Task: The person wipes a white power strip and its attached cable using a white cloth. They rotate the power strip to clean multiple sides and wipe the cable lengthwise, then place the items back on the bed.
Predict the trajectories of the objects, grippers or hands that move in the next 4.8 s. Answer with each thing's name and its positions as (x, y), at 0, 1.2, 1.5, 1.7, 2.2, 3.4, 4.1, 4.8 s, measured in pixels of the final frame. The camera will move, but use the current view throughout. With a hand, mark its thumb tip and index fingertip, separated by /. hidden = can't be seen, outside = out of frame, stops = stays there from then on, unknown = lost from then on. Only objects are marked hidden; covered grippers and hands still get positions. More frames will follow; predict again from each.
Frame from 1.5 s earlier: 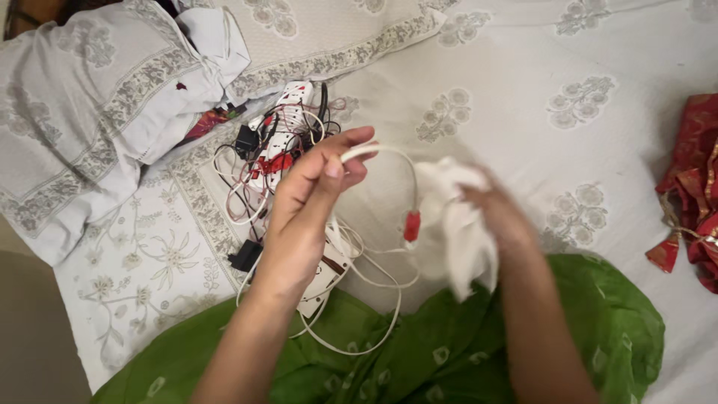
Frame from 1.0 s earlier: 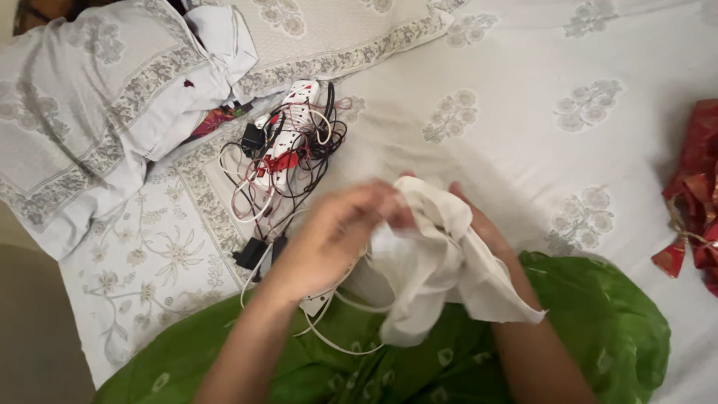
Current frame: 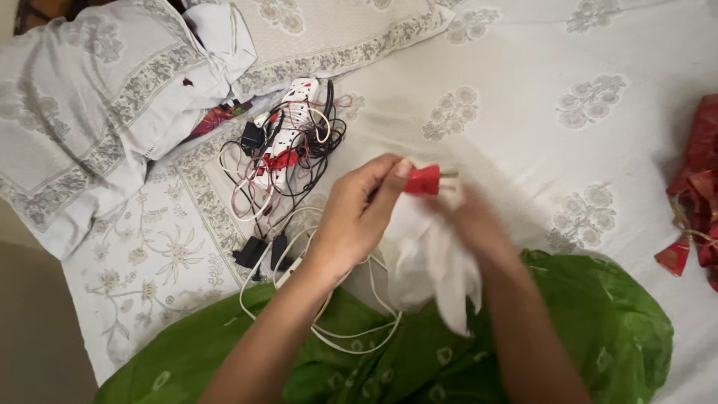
white cloth: (435, 256) (440, 207) (448, 224) (461, 223) (457, 219) (442, 217) (437, 208) (423, 208)
white cable with red plug: (365, 269) (360, 286) (360, 289) (355, 284) (353, 287) (367, 228) (368, 242) (375, 264)
left hand: (403, 171)/(412, 183) (434, 205)/(427, 205) (442, 212)/(428, 222) (399, 205)/(401, 211) (433, 229)/(426, 232) (347, 186)/(353, 207) (370, 211)/(369, 216) (384, 209)/(385, 220)
right hand: (429, 202)/(441, 196) (456, 198)/(440, 193) (472, 184)/(441, 200) (483, 178)/(456, 183) (464, 190)/(448, 191) (463, 182)/(455, 177) (464, 188)/(458, 163) (447, 202)/(452, 160)

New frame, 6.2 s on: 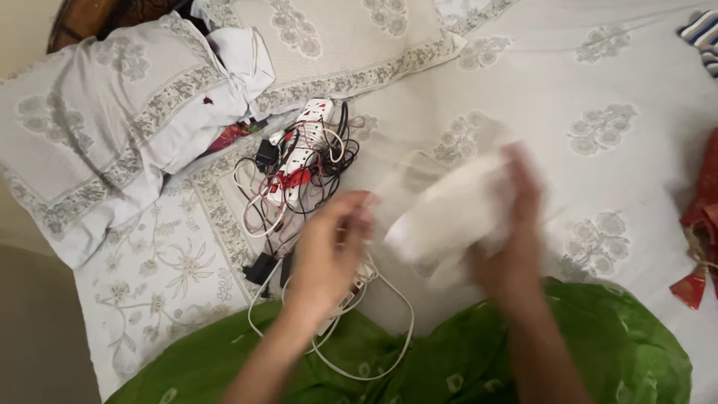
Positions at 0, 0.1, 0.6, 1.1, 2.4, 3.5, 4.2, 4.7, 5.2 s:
white cloth: (451, 213) (405, 229) (469, 218) (424, 234) (468, 220) (481, 204) (411, 234) (443, 226) (444, 226)
white cable with red plug: (376, 264) (383, 312) (382, 225) (386, 295) (367, 205) (365, 220) (484, 218) (409, 243) (397, 232)
left hand: (363, 221)/(369, 205) (404, 246)/(380, 205) (361, 234)/(368, 241) (404, 244)/(403, 236) (341, 212)/(346, 212) (351, 233)/(350, 220) (388, 215)/(372, 149) (427, 258)/(420, 228) (414, 226)/(407, 230)
right hand: (471, 225)/(504, 165) (419, 272)/(390, 220) (497, 194)/(496, 172) (433, 238)/(423, 202) (499, 201)/(529, 162) (502, 201)/(551, 174) (395, 275)/(419, 222) (454, 210)/(443, 199) (419, 245)/(429, 207)

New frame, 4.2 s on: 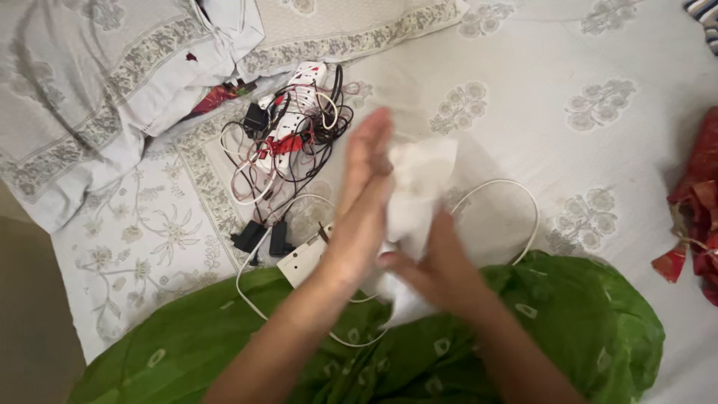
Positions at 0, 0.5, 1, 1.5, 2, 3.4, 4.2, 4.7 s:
white cloth: (415, 202) (446, 195) (448, 195) (415, 230) (471, 207) (412, 209) (485, 190) (472, 200)
white cable with red plug: (494, 185) (412, 212) (399, 200) (397, 297) (399, 175) (384, 281) (381, 145) (425, 191)
left hand: (393, 181)/(377, 111) (431, 227)/(425, 196) (418, 194)/(410, 199) (410, 213)/(418, 202) (361, 182)/(361, 190) (405, 220)/(397, 211) (365, 182)/(360, 184) (403, 214)/(397, 216)
right hand: (397, 244)/(424, 189) (460, 179)/(447, 168) (422, 214)/(433, 176) (431, 269)/(407, 195) (501, 175)/(505, 145) (421, 229)/(411, 180) (481, 194)/(508, 142) (496, 175)/(504, 144)

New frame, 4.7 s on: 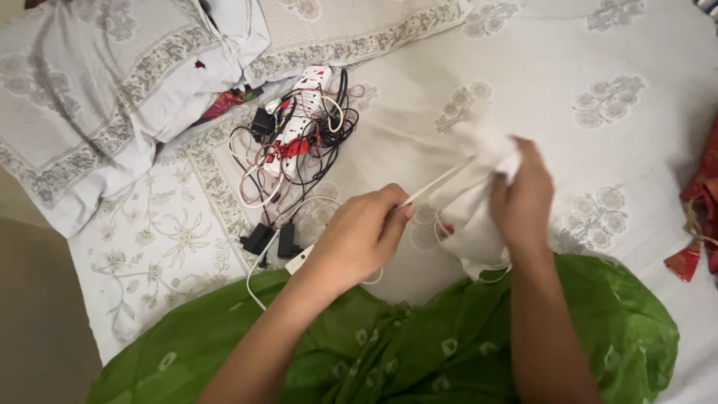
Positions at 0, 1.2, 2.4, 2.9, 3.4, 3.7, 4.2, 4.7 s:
white cloth: (477, 196) (477, 190) (386, 167) (496, 164) (361, 206) (416, 180) (356, 208) (474, 177)
white cable with red plug: (429, 187) (420, 173) (458, 276) (478, 256) (495, 267) (472, 280) (494, 252) (481, 260)
left hand: (407, 209)/(401, 212) (371, 197)/(375, 209) (336, 180)/(344, 174) (311, 199)/(316, 196) (356, 204)/(365, 189) (347, 205)/(352, 213) (356, 213)/(355, 204) (353, 199)/(355, 203)
right hand: (500, 172)/(508, 140) (506, 156)/(512, 140) (430, 187)/(403, 120) (522, 121)/(531, 90) (407, 226)/(374, 167) (455, 182)/(438, 151) (409, 217)/(372, 170) (500, 144)/(511, 93)

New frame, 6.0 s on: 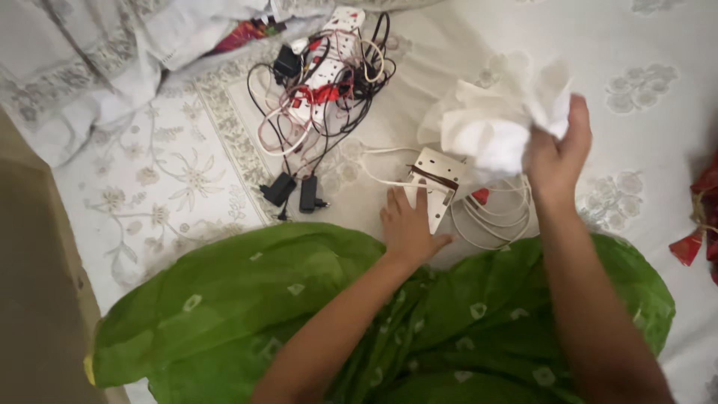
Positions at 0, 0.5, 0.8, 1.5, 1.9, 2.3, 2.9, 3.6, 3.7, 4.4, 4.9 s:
white cloth: (501, 123) (552, 164) (432, 186) (448, 131) (424, 132) (414, 131) (416, 145) (423, 141) (440, 130) (426, 146) (453, 147)
white box-shaped power strip with brown band: (431, 189) (406, 182) (394, 196) (402, 177) (401, 179) (385, 189) (394, 190) (400, 185) (408, 178) (415, 166) (429, 165)
left hand: (450, 239)/(419, 178) (374, 166)/(405, 183) (365, 165)/(404, 177) (383, 171)/(398, 178) (384, 173)/(396, 182) (376, 172)/(393, 177) (382, 172)/(401, 178) (378, 168)/(394, 174) (383, 160)/(393, 173) (413, 190)/(408, 151) (429, 180)/(421, 140)
right hand: (540, 129)/(566, 98) (580, 160)/(593, 146) (453, 190)/(471, 167) (430, 158)/(442, 168) (418, 162)/(439, 157) (389, 186)/(399, 171) (405, 181)/(428, 164) (415, 181)/(434, 183) (435, 165)/(456, 166) (436, 169)/(436, 173) (453, 174)/(444, 181)

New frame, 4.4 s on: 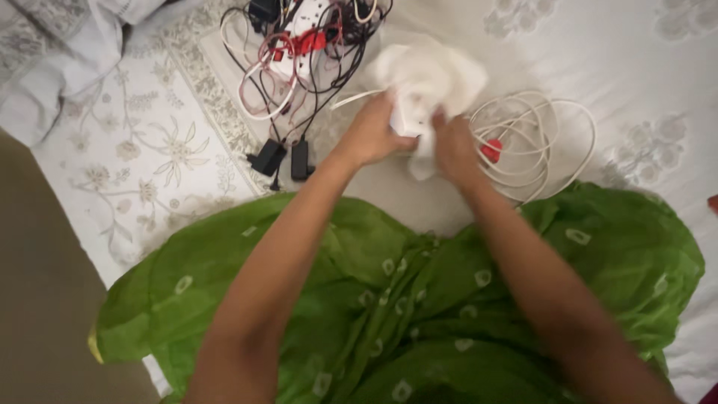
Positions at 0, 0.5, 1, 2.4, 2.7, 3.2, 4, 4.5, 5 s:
white cloth: (429, 84) (460, 86) (456, 89) (458, 84) (434, 81) (436, 78) (431, 84) (418, 93) (409, 84)
white box-shaped power strip with brown band: (411, 119) (424, 112) (438, 118) (434, 118) (423, 133) (425, 133) hidden hidden hidden
left hand: (414, 142)/(407, 94) (432, 128)/(422, 79) (441, 138)/(428, 87) (439, 136)/(423, 87) (438, 130)/(445, 99) (440, 130)/(433, 88) (413, 127)/(409, 92) (427, 129)/(405, 90) (439, 127)/(413, 91)
right hand: (440, 113)/(441, 116) (460, 119)/(449, 127) (464, 115)/(455, 128) (463, 118)/(457, 132) (445, 131)/(439, 144) (445, 127)/(436, 139) (431, 128)/(424, 124) (431, 137)/(421, 135) (431, 128)/(421, 127)

